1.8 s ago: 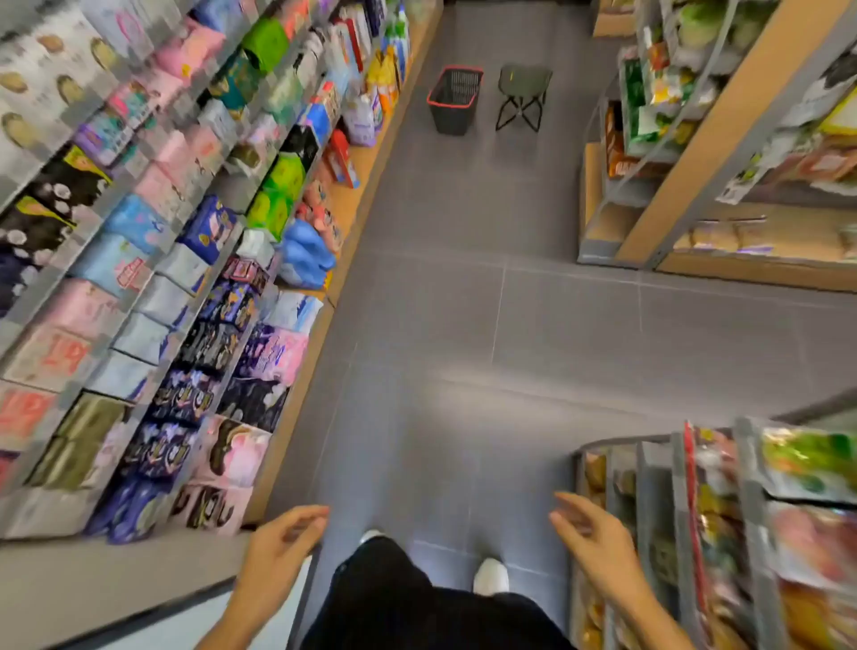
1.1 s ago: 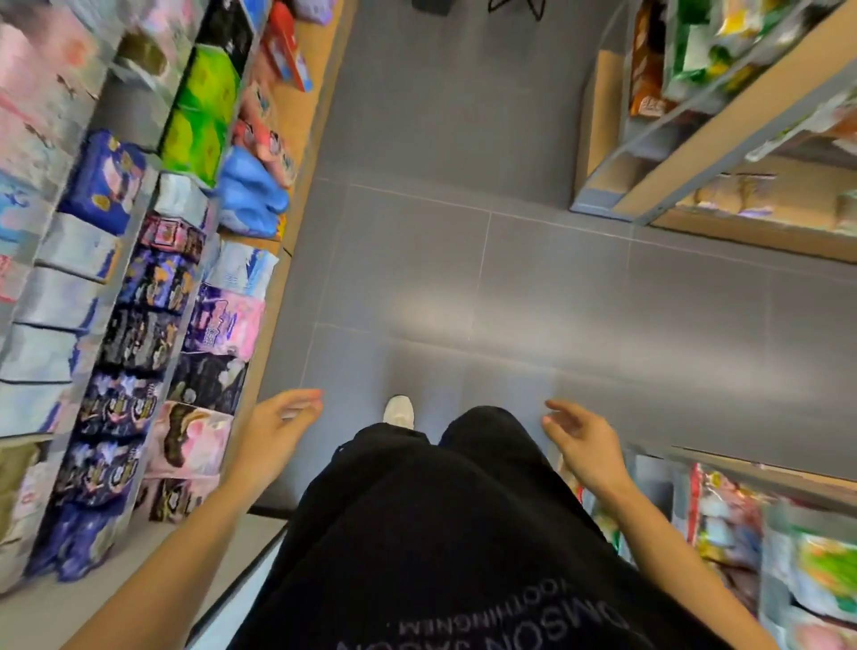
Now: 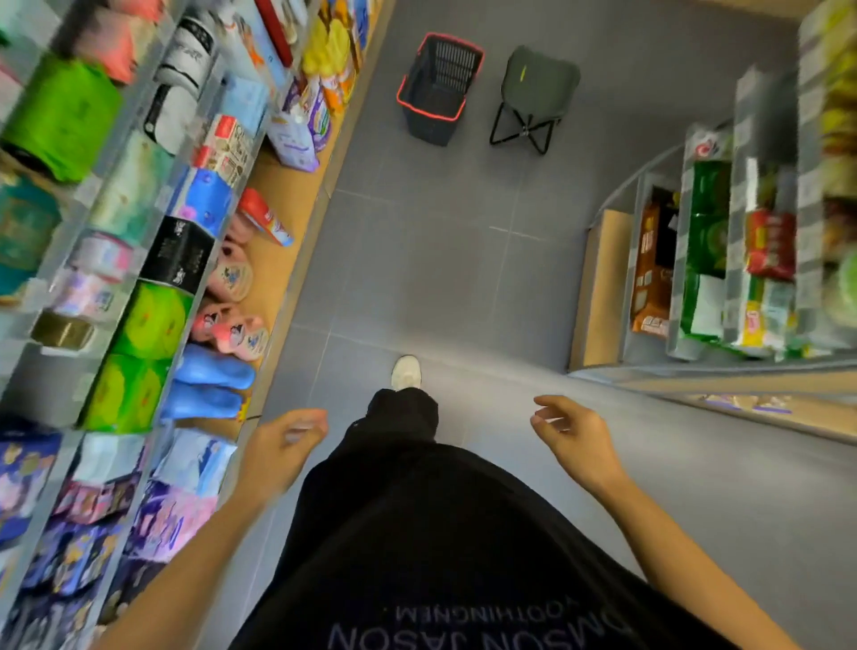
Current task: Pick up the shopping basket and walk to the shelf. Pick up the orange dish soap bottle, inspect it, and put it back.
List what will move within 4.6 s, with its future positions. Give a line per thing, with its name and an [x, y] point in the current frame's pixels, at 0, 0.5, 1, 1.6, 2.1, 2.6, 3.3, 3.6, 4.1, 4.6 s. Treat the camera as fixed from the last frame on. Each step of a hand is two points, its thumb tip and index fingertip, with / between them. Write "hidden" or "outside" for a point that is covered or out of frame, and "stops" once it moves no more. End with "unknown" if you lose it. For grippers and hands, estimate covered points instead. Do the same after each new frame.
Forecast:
orange dish soap pump bottle: hidden hidden [346, 33] [346, 33] [346, 33] [346, 33] [346, 33] [348, 36] outside outside
left hand: [323, 430]/[327, 420] [399, 173]/[409, 155] [422, 56]/[427, 46] outside outside outside outside [376, 15]/[372, 21] outside outside
right hand: [535, 420]/[535, 404] [585, 231]/[586, 224] [571, 2]/[568, 1] outside outside outside outside [340, 14]/[332, 13] outside outside

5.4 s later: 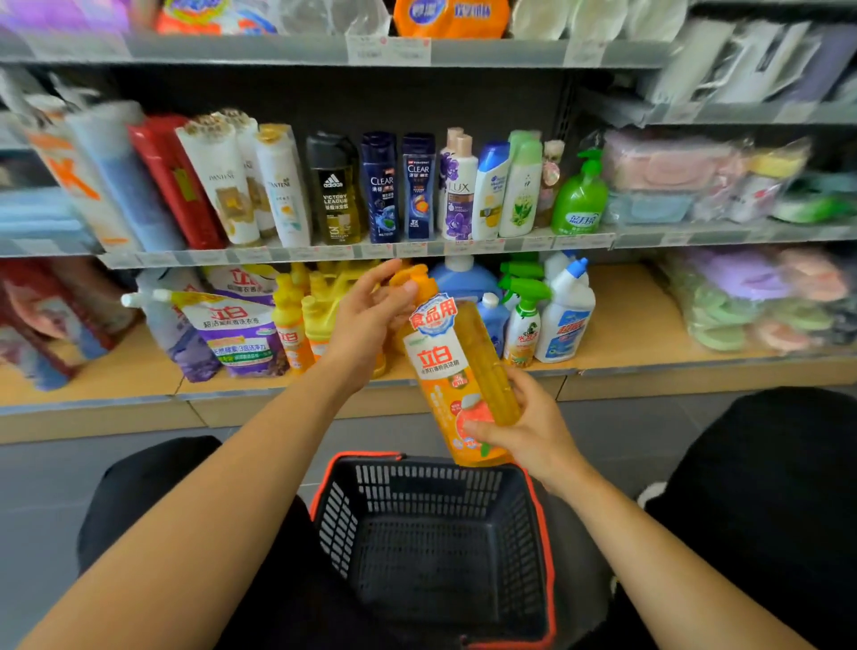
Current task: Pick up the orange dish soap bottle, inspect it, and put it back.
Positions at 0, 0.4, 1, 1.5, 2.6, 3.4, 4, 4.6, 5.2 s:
orange dish soap pump bottle: [455, 371] [462, 372] [421, 439] [427, 477] [452, 398] [447, 366] [443, 363] [465, 377] [467, 385]
left hand: [412, 290]/[408, 271] [411, 320]/[405, 310] [358, 427]/[332, 427] [362, 410]/[355, 368] [345, 323]/[362, 306] [456, 402]/[439, 384] [433, 368]/[444, 375] [444, 380]/[439, 342] [452, 399]/[470, 373]
right hand: [462, 428]/[479, 372] [480, 433]/[502, 363] [458, 481]/[452, 407] [466, 522]/[443, 454] [486, 394]/[452, 405] [457, 380]/[444, 376] [464, 423]/[460, 355] [465, 409]/[470, 350] [459, 401]/[466, 348]

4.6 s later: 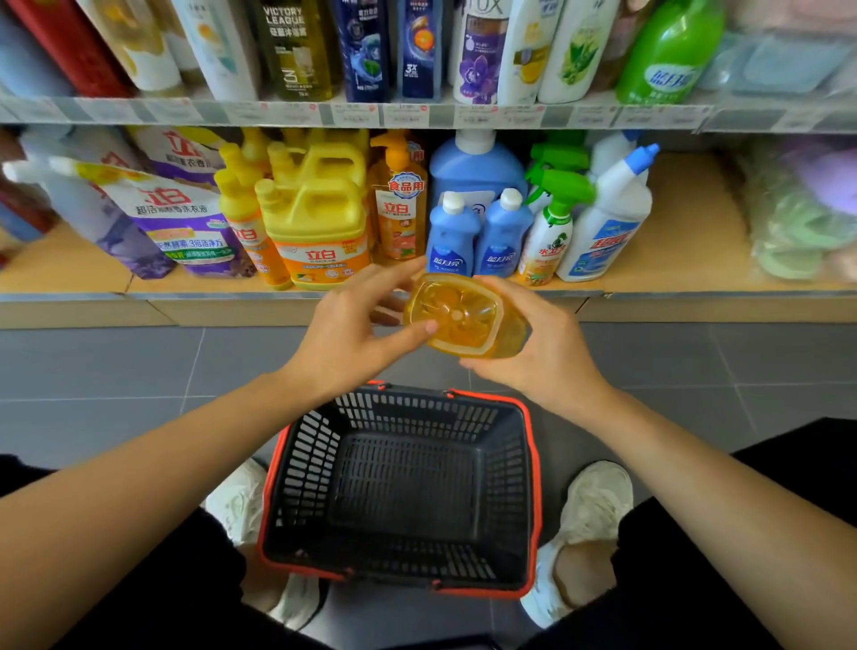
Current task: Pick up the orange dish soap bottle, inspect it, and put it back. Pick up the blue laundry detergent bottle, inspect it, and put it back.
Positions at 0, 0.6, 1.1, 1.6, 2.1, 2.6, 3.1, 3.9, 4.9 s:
orange dish soap pump bottle: [465, 316] [473, 325] [449, 325] [460, 316] [492, 279] [490, 304] [413, 276] [368, 347] [378, 349]
small blue detergent bottle with white cap: [453, 239] [453, 239] [453, 239] [453, 239] [453, 239] [453, 239] [453, 239] [446, 246] [422, 307]
left hand: [434, 324]/[432, 268] [443, 353]/[472, 319] [463, 324]/[414, 309] [423, 296]/[427, 255] [422, 382]/[419, 383] [413, 347]/[403, 342] [421, 260]/[415, 276] [353, 349]/[344, 345] [423, 335]/[418, 280]
right hand: [461, 361]/[476, 280] [453, 355]/[470, 277] [443, 359]/[451, 280] [464, 326]/[475, 263] [540, 247]/[549, 225] [542, 276]/[529, 273] [487, 281]/[488, 268] [454, 244]/[450, 220] [477, 283]/[465, 260]

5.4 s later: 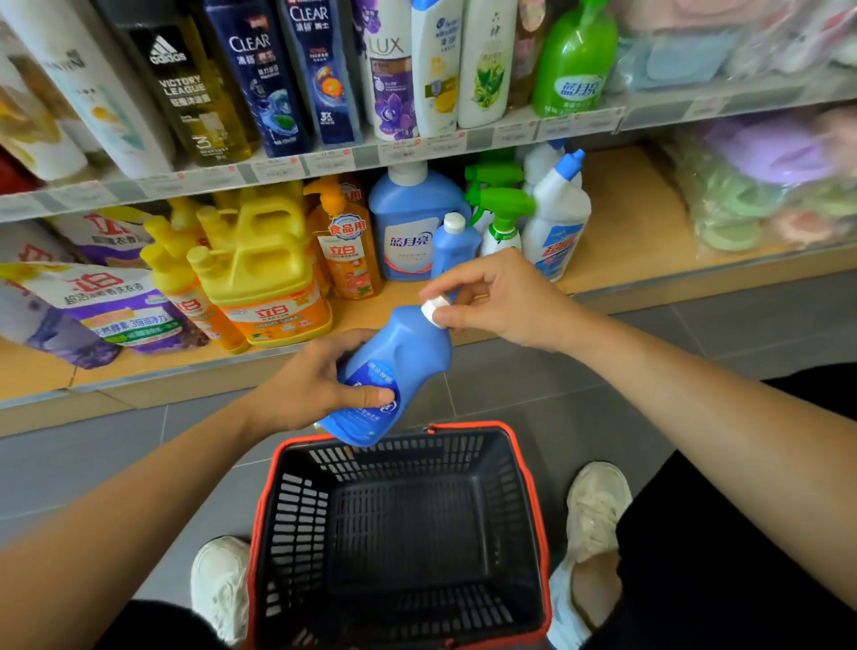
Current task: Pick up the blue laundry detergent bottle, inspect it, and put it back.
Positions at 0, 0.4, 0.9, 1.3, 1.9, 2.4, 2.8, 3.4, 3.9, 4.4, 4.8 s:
small blue detergent bottle with white cap: [388, 374] [400, 373] [398, 382] [396, 365] [401, 335] [387, 312] [391, 330] [400, 334] [408, 338] [406, 334] [411, 340]
left hand: [388, 396]/[397, 349] [398, 395]/[404, 353] [396, 399]/[406, 357] [397, 381]/[399, 346] [407, 364]/[395, 316] [378, 336]/[360, 313] [411, 347]/[393, 285] [368, 307]/[383, 276] [379, 326]/[381, 314] [349, 309]/[370, 292] [359, 320]/[380, 298]
right hand: [435, 316]/[423, 297] [436, 302]/[423, 284] [450, 333]/[426, 299] [440, 289]/[434, 269] [426, 297]/[421, 285] [463, 284]/[473, 276] [405, 364]/[395, 300] [405, 363]/[402, 299] [407, 363]/[403, 296] [409, 356]/[412, 290] [407, 358]/[413, 293]

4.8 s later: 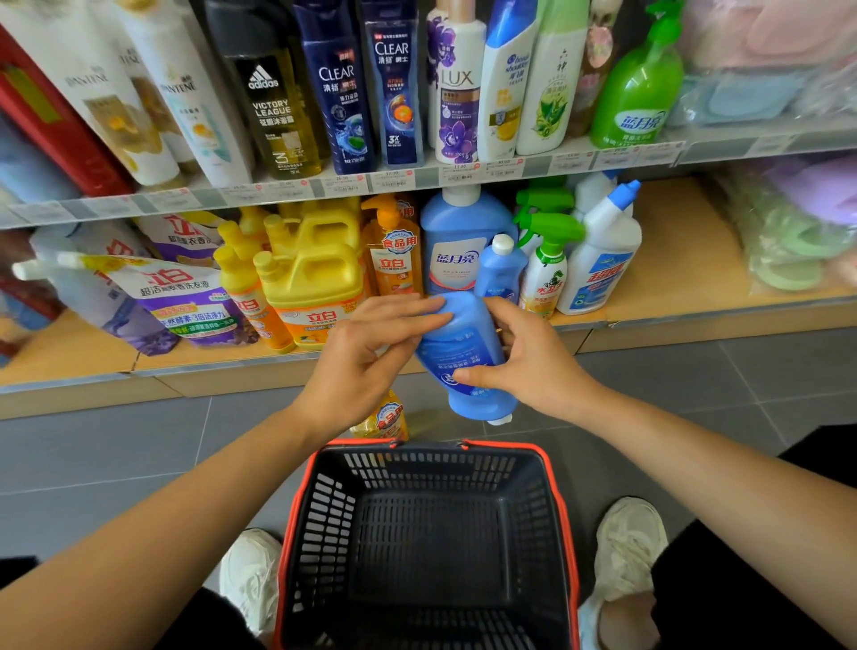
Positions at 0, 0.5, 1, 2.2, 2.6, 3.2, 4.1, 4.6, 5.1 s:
small blue detergent bottle with white cap: [465, 355] [465, 345] [481, 304] [446, 392] [459, 419] stops
small blue detergent bottle with white cap: [499, 268] [499, 268] [499, 268] [486, 279] [489, 279] [464, 370] [458, 387] [458, 365] [478, 353]
left hand: [414, 332]/[436, 312] [431, 358]/[434, 327] [439, 379]/[441, 366] [460, 414]/[456, 386] [463, 379]/[456, 358] [449, 387]/[443, 349] [453, 398]/[446, 364] [451, 379]/[441, 353] [438, 331]/[445, 307]
right hand: [454, 372]/[464, 310] [464, 344]/[474, 300] [484, 315]/[514, 254] [510, 268]/[496, 244] [503, 269]/[499, 251] [501, 308]/[491, 290] [499, 307]/[497, 316] [504, 294]/[501, 270] [476, 342]/[466, 297]

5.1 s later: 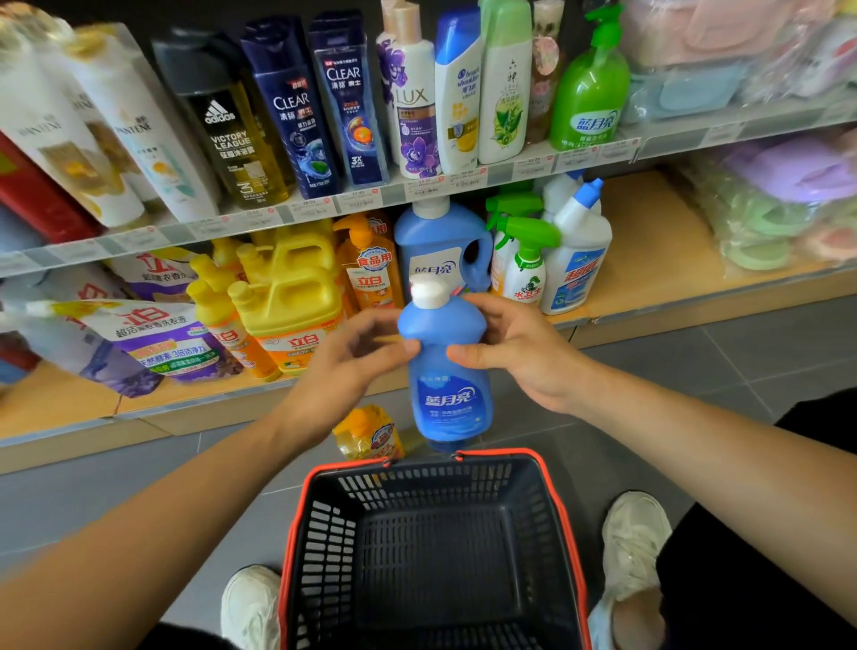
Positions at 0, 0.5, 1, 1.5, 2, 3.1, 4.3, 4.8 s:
small blue detergent bottle with white cap: [445, 366] [454, 403] [453, 402] [452, 395] [445, 340] [430, 382] [424, 371] [434, 375]
left hand: [413, 345]/[419, 321] [398, 329]/[403, 317] [375, 326]/[391, 296] [381, 324]/[383, 311] [439, 422]/[425, 384] [426, 350]/[422, 343] [416, 352]/[384, 348] [391, 341]/[396, 331]
right hand: [453, 352]/[440, 308] [439, 372]/[422, 337] [442, 367]/[422, 335] [436, 368]/[426, 323] [466, 305]/[459, 289] [437, 408]/[423, 353] [436, 400]/[428, 341] [433, 398]/[429, 332]

